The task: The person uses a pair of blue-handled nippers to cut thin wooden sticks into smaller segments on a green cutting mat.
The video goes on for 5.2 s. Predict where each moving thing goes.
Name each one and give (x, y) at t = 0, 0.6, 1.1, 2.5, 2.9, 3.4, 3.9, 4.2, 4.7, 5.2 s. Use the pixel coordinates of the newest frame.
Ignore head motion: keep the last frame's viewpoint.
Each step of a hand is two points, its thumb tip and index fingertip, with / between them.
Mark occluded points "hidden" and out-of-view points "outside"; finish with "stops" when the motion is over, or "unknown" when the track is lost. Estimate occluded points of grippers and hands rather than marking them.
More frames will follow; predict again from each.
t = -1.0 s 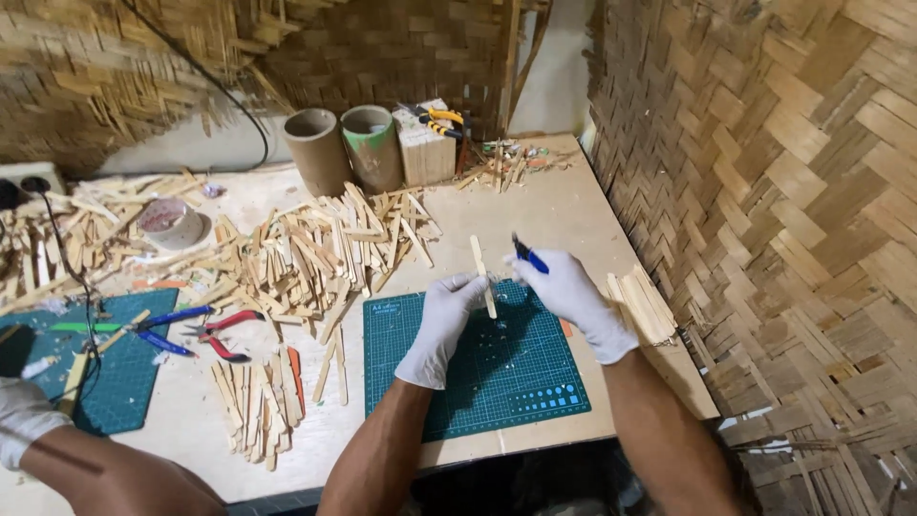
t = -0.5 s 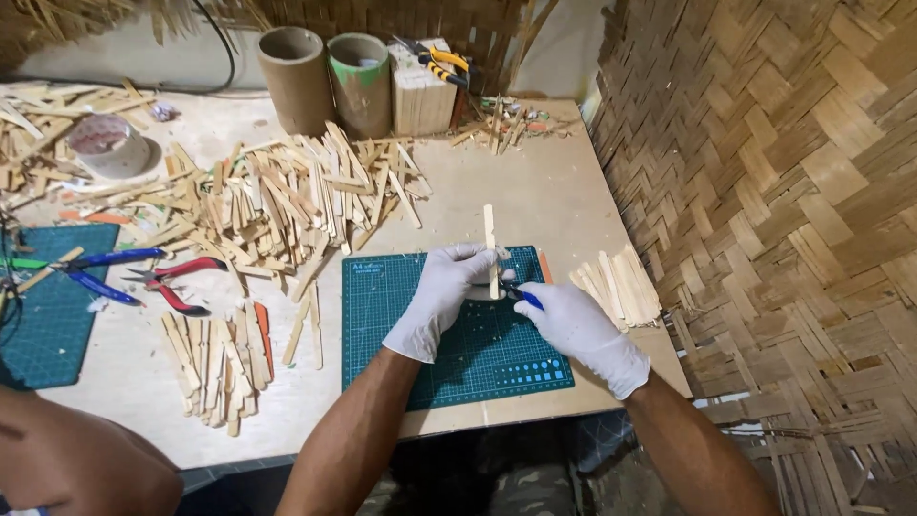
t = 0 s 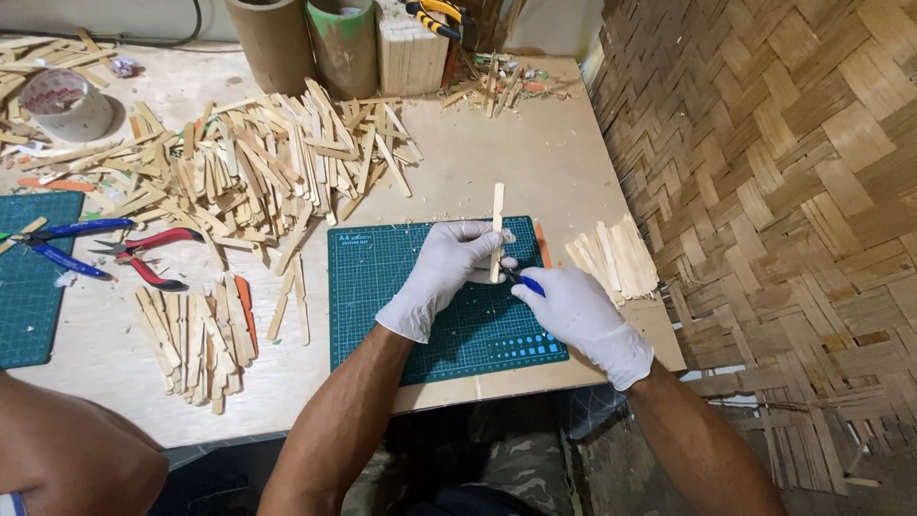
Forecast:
blue-handled nippers: (524, 281) (522, 280) (522, 282) (548, 311) (543, 314) (538, 320) stops
notched wooden craft stick: (497, 234) (499, 232) (502, 236) (515, 287) (519, 297) (521, 309) stops
left hand: (508, 235)/(511, 235) (507, 236)/(509, 232) (511, 242)/(511, 237) (530, 298)/(530, 290) (532, 308)/(533, 301) (533, 319)/(533, 315) stops
right hand: (515, 288)/(518, 272) (517, 285)/(524, 280) (517, 288)/(536, 296) (541, 320)/(539, 304) (547, 335)/(548, 318) (548, 334)/(561, 317) (544, 328)/(562, 315) (544, 326)/(564, 319) (543, 327)/(563, 325) (549, 315)/(564, 313)

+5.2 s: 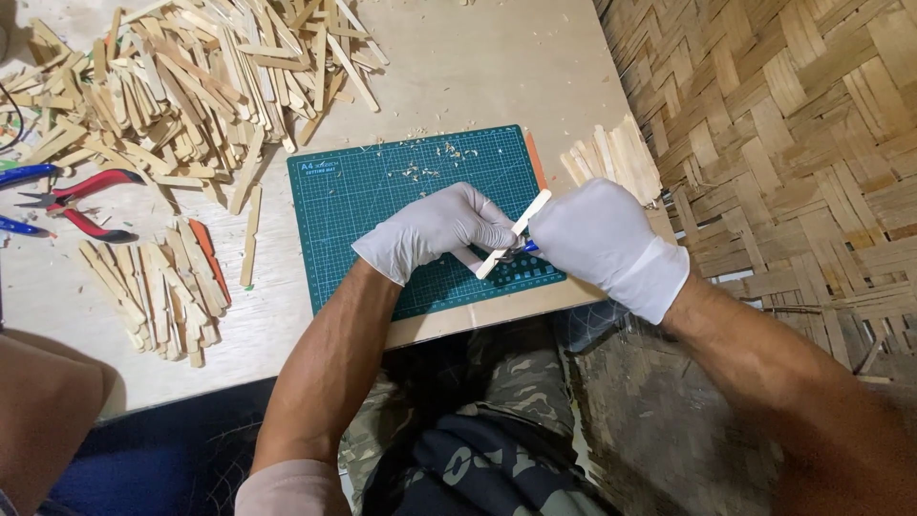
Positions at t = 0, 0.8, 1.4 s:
blue-handled nippers: (529, 245) (530, 232) (558, 115)
notched wooden craft stick: (513, 234) (508, 211) (503, 150)
left hand: (526, 244)/(525, 239) (523, 220)/(520, 214) (502, 172)/(507, 160)
right hand: (545, 233)/(562, 229) (563, 197)/(568, 226) (513, 121)/(518, 119)

